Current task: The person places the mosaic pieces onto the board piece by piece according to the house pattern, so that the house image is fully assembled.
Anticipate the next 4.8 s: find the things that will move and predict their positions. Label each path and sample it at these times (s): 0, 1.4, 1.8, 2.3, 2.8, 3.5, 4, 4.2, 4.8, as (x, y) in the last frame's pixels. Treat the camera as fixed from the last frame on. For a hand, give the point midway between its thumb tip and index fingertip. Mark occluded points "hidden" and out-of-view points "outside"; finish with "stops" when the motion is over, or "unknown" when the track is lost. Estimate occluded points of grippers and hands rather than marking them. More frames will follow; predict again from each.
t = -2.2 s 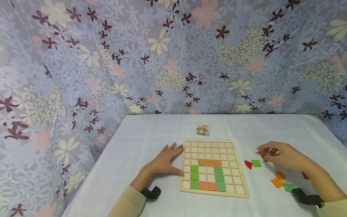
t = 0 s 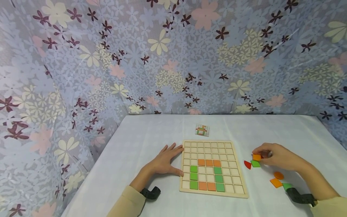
orange square tile: (257, 157) (236, 155) (230, 154) (222, 155) (215, 156) (206, 158) (199, 159) (197, 161) (194, 162)
right hand: (258, 157) (237, 154) (231, 153) (223, 154) (217, 154) (208, 157) (202, 158) (199, 160) (197, 161)

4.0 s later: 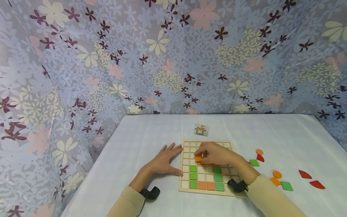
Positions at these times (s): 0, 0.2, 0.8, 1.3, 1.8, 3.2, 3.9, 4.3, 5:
red quarter-circle tile: (247, 165) (247, 165) (247, 165) hidden hidden (247, 165) (246, 163) (245, 164) (239, 158)
right hand: (201, 158) (198, 160) (196, 161) (203, 160) (216, 155) (249, 163) (248, 163) (247, 163) (241, 158)

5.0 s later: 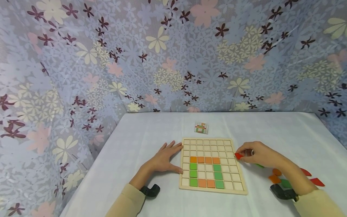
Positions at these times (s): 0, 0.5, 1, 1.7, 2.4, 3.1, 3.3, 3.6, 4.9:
red quarter-circle tile: (239, 156) (234, 155) (227, 157) (222, 162) stops
red quarter-circle tile: (261, 158) (261, 158) (261, 158) (261, 158) (261, 158) (261, 158) (261, 158) (260, 157) (244, 152)
right hand: (241, 156) (236, 155) (229, 157) (226, 162) (230, 157) (248, 149) (252, 151) (257, 154) (245, 152)

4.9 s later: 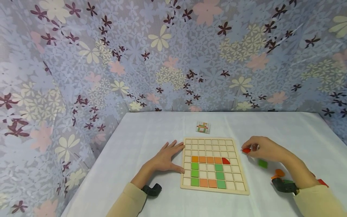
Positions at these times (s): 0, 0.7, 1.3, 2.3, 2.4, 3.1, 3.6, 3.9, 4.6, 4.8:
red quarter-circle tile: (247, 151) (230, 151) (215, 152) (195, 156) (193, 157) (188, 159) stops
right hand: (247, 151) (231, 151) (218, 153) (198, 157) (196, 157) (190, 160) (194, 158) (202, 158) (219, 158) (226, 156)

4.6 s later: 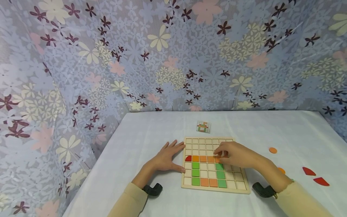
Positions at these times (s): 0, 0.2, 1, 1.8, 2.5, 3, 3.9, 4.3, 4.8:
lime green square tile: (263, 162) (263, 162) (263, 162) (268, 163) (255, 159) (242, 155) (219, 152) (214, 152) (208, 151)
right hand: (220, 157) (227, 155) (254, 161) (269, 163) (257, 159) (244, 155) (223, 151) (218, 151) (211, 151)

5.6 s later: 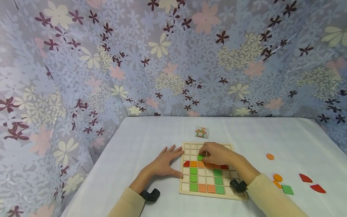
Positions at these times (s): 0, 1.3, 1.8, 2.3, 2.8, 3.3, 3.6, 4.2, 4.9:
mint green square tile: (287, 189) (287, 189) (287, 189) (287, 189) (287, 189) (287, 189) (287, 190) (282, 181) (268, 174)
orange round tile: (278, 178) (278, 178) (278, 178) (278, 178) (279, 178) (281, 179) (286, 181) (288, 177) hidden
right hand: (204, 158) (214, 157) (229, 156) (244, 161) (260, 168) (275, 175) (283, 184) (280, 182) (268, 173)

